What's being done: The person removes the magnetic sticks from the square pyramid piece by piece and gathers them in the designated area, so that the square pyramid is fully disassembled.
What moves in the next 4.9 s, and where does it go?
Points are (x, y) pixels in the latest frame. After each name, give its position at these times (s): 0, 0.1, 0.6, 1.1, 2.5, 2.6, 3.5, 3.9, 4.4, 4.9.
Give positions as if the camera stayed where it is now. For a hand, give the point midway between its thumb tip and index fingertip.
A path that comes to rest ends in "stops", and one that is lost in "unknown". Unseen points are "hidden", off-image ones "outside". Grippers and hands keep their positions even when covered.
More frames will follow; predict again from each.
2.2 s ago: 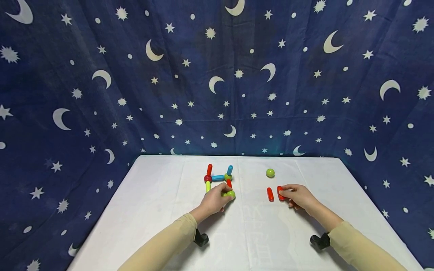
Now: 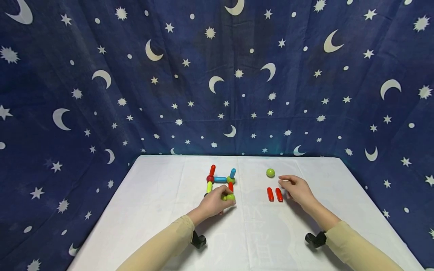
light blue magnetic stick: (233, 173) (235, 175) (241, 189) (236, 189) (239, 190) (238, 190) (238, 190) (241, 190) (270, 176) (292, 189)
red magnetic stick: (212, 170) (214, 171) (229, 174) stops
red magnetic ball: (210, 179) (212, 179) (225, 180) stops
yellow-green magnetic stick: (210, 187) (210, 188) (217, 186) (216, 182) stops
dark blue magnetic ball: (206, 195) (206, 196) (209, 191) (206, 184) (207, 179) stops
left hand: (235, 200) (235, 202) (229, 209) (217, 204) (233, 198) stops
right hand: (281, 181) (275, 179) (242, 189) (237, 193) (241, 191) (241, 190) (241, 190) (243, 190) (273, 176) (295, 187)

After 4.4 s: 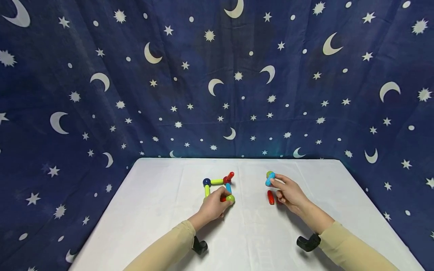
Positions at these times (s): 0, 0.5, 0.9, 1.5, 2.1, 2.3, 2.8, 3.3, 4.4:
light blue magnetic stick: (270, 179) (293, 191) (292, 197) stops
red magnetic stick: (231, 176) (231, 176) (231, 176) (231, 176) (231, 176) (231, 176) (237, 186) (240, 196) (242, 193)
red magnetic ball: (227, 181) (227, 181) (227, 181) (227, 181) (227, 181) (227, 181) (234, 190) (238, 198) (232, 198)
yellow-green magnetic stick: (217, 181) (217, 181) (217, 181) (217, 181) (217, 181) (217, 181) (224, 187) (231, 191) (230, 188)
dark blue magnetic ball: (207, 182) (207, 182) (207, 182) (207, 182) (207, 182) (207, 182) (214, 183) (225, 183) (228, 179)
left hand: (233, 201) (233, 200) (233, 201) (233, 201) (233, 200) (233, 202) (231, 212) (226, 215) (223, 201)
right hand: (274, 178) (295, 189) (294, 197) (291, 197) (291, 196) (295, 191) (259, 190) (239, 199) (242, 195)

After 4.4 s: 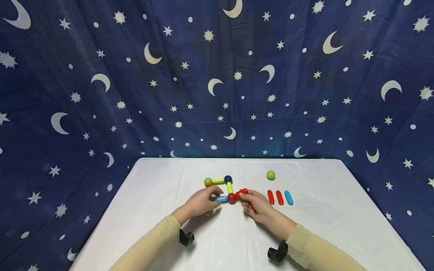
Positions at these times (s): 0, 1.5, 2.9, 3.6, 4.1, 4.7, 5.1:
red magnetic stick: (241, 193) (239, 192) (255, 183) (304, 193) (299, 197) stops
left hand: (222, 200) (233, 198) stops
right hand: (242, 195) (242, 192) (258, 182) (307, 191) (302, 196) stops

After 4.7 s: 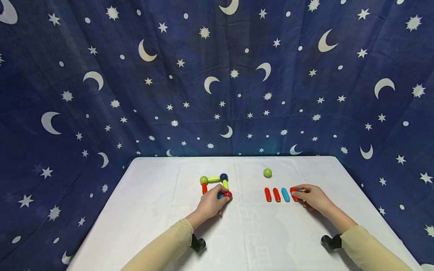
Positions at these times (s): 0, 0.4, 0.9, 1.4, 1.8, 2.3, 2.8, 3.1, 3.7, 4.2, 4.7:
red magnetic ball: (229, 195) (229, 195) (228, 196) (231, 197) (229, 198) (229, 197) (229, 196) (229, 196) (235, 198) (240, 194) (237, 187)
magnetic stick-and-ball pyramid frame: (216, 187) (216, 188) (216, 188) (217, 189) (216, 189) (216, 189) (217, 188) (217, 188) (214, 190) (204, 191) (198, 192)
left hand: (230, 197) (230, 197) (230, 197) (232, 199) (222, 198) (226, 199) (226, 199) (226, 200) (216, 208) (203, 214) (225, 191)
right hand: (297, 193) (296, 193) (300, 187) (271, 181) (241, 192) (231, 198) (231, 199) (231, 199) (236, 201) (238, 198) (236, 188)

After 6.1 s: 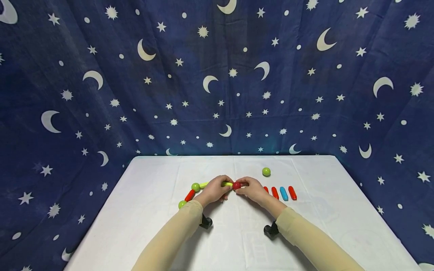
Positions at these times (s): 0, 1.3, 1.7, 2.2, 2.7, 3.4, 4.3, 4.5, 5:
red magnetic ball: (237, 186) (255, 170) (280, 167) (277, 171) stops
yellow-green magnetic stick: (229, 184) (228, 189) (231, 195) (231, 198) (231, 198) (229, 197) stops
dark blue magnetic ball: hidden (214, 181) (219, 185) (220, 187) stops
left hand: (233, 187) (234, 193) (237, 200) (238, 203) (238, 203) (227, 191) stops
right hand: (237, 188) (257, 171) (282, 168) (281, 172) (281, 173) (281, 173) (249, 181) (236, 194) (230, 197)

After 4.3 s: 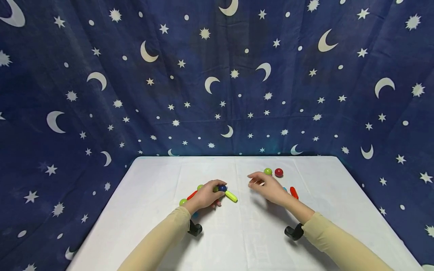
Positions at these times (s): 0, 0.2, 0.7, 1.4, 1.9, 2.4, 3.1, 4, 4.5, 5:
yellow-green magnetic stick: (231, 196) (231, 196) (230, 194) (230, 194) (232, 195) (236, 188) (303, 184) (303, 192) stops
dark blue magnetic ball: (222, 188) (223, 188) (223, 188) (223, 188) (223, 188) (223, 188) (223, 188) (223, 188) (230, 193) (236, 197)
magnetic stick-and-ball pyramid frame: (200, 191) (200, 191) (199, 191) (200, 191) (200, 191) (200, 191) (200, 191) (200, 191) (207, 191) (210, 194)
left hand: (227, 190) (227, 190) (227, 189) (227, 190) (227, 189) (227, 189) (227, 189) (227, 189) (234, 193) (235, 196)
right hand: (251, 181) (237, 194) (232, 198) (232, 197) (233, 197) (239, 190) (305, 183) (306, 192) (304, 178) (246, 195)

